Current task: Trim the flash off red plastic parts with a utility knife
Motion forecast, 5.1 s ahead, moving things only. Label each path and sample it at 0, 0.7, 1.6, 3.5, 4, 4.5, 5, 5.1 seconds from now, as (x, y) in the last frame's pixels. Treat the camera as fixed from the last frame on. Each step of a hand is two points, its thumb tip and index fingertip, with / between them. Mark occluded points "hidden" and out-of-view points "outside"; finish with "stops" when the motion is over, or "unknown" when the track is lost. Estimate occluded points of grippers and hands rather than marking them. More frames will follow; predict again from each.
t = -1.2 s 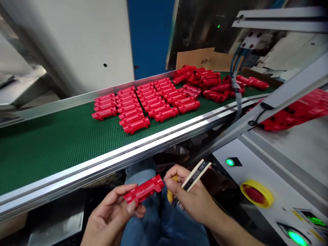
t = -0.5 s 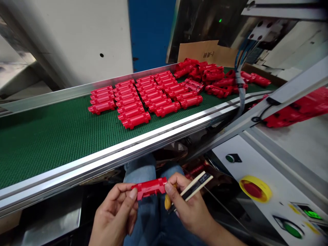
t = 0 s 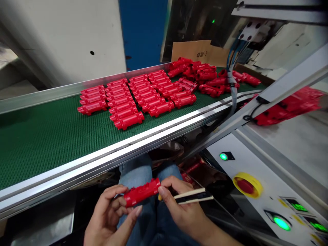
red plastic part: (142, 193) (136, 216) (135, 224) hidden hidden (136, 212) (131, 230) (131, 230)
cream and black utility knife: (189, 197) (180, 212) (186, 217) (179, 231) (182, 230) (209, 217) (188, 231) (187, 231)
left hand: (142, 204)/(126, 190) (139, 188)/(147, 200) (133, 203)/(143, 207) unknown
right hand: (160, 187)/(160, 197) (149, 210)/(153, 221) (153, 230)/(145, 216) (152, 229)/(145, 212) (155, 228)/(147, 222) outside (151, 240)/(140, 225) (150, 242)/(140, 229)

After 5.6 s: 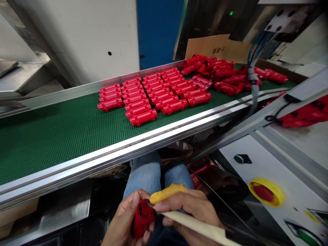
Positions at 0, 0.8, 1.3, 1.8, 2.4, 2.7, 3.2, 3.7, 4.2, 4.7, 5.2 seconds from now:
red plastic part: (143, 217) (142, 216) (143, 210) (141, 194) (139, 192) (140, 193) (140, 194) (142, 194) (142, 196) (143, 194) (150, 196)
cream and black utility knife: (197, 226) (186, 231) (219, 213) (183, 226) (194, 235) (197, 232) (205, 230) (204, 234) (205, 231) (194, 226) (201, 217)
left hand: (141, 190)/(150, 211) (142, 189)/(150, 208) (143, 188)/(152, 199) (137, 189)/(139, 173) (138, 185)/(134, 172) (138, 186)/(134, 173) (139, 185)/(136, 173) (140, 186)/(138, 173) (141, 186)/(139, 174) (140, 181)/(140, 174) (146, 200)/(147, 186)
right hand: (164, 228)/(155, 215) (164, 229)/(156, 222) outside (159, 213)/(156, 205) (165, 232)/(155, 219) (163, 227)/(155, 221) (168, 232)/(161, 224) (163, 229)/(155, 224) (163, 226)/(156, 222) (171, 205)/(160, 197) (166, 207)/(156, 199)

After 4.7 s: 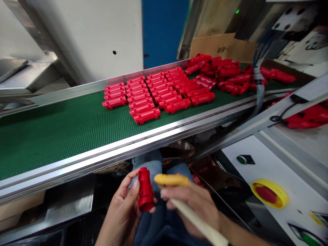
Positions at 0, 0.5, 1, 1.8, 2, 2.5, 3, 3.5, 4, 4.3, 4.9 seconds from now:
red plastic part: (146, 190) (153, 191) (153, 195) (153, 197) (153, 197) (151, 196) (152, 200) (149, 199) (157, 201) (154, 203) (139, 200)
cream and black utility knife: (196, 221) (202, 213) (203, 219) (203, 218) (202, 218) (204, 221) (205, 224) (191, 228) (192, 178) (194, 176) (201, 195)
left hand: (143, 177)/(143, 171) (149, 194)/(150, 182) (155, 199)/(150, 190) (156, 200)/(152, 191) (156, 201)/(151, 192) (155, 201)/(147, 191) (158, 203)/(151, 194) (150, 206)/(148, 195) (143, 208)/(147, 190) (138, 196)/(148, 184) (154, 202)/(145, 190)
right hand: (173, 200)/(163, 192) (168, 202)/(159, 194) (165, 208)/(157, 199) (165, 208)/(156, 200) (164, 206)/(156, 201) (168, 205)/(160, 198) (165, 212)/(157, 203) (165, 212)/(156, 207) (186, 178)/(180, 179) (196, 179)/(186, 181) (160, 191)/(162, 194)

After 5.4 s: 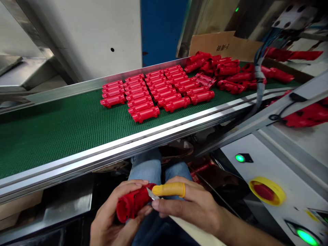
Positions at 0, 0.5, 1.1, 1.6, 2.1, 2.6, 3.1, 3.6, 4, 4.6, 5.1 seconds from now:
red plastic part: (136, 202) (133, 201) (136, 201) (138, 192) (138, 187) (139, 186) (141, 192) (141, 201) (141, 191) (140, 196) (140, 196)
cream and black utility knife: (190, 228) (197, 225) (196, 223) (195, 181) (211, 218) (191, 234) (172, 240) (196, 171) (200, 186) (187, 225) (184, 225)
left hand: (150, 200)/(143, 189) (149, 201)/(140, 189) (152, 202)/(143, 188) (144, 196)/(131, 171) (133, 181)/(132, 163) (134, 182)/(133, 163) (135, 180)/(142, 168) (141, 181)/(155, 173) (137, 195)/(139, 180) (147, 200)/(139, 183) (147, 200)/(140, 185)
right hand: (159, 215)/(150, 206) (166, 217)/(154, 205) (163, 221)/(153, 214) (167, 187)/(166, 185) (171, 230)/(164, 216) (163, 232)/(147, 218) (159, 222)/(150, 223) (158, 179)/(159, 182) (158, 193)/(164, 197) (157, 209)/(144, 200) (158, 208)/(146, 202)

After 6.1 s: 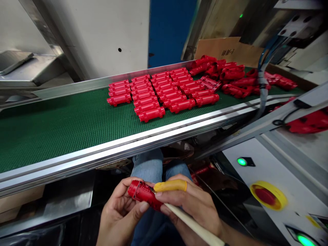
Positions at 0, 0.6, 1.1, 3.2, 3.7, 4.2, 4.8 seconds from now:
red plastic part: (146, 195) (147, 195) (150, 197) (121, 99) stops
cream and black utility knife: (192, 224) (194, 221) (203, 213) hidden hidden (270, 167) (228, 190)
red plastic part: hidden hidden hidden hidden hidden (211, 93) (175, 186)
left hand: (151, 197)/(142, 183) (151, 200)/(143, 184) (151, 198)/(145, 183) (121, 102)/(119, 100) (207, 61)/(203, 57) (233, 99)/(213, 102) (181, 188)/(176, 191)
right hand: (165, 207)/(155, 200) (164, 209)/(155, 201) (165, 207)/(157, 194) unknown

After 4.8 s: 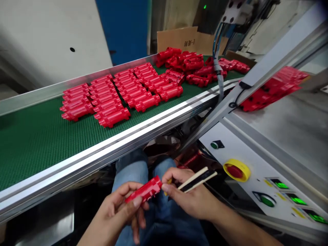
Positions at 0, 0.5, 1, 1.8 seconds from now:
cream and black utility knife: (195, 181) (191, 183) (190, 182) (190, 187)
red plastic part: (144, 192) (146, 185) (142, 187) (141, 188)
left hand: (146, 195)/(147, 196) (131, 183)/(130, 194) unknown
right hand: (160, 187)/(163, 192) (160, 176)/(162, 189) (164, 173)/(161, 188) (154, 186)/(158, 190)

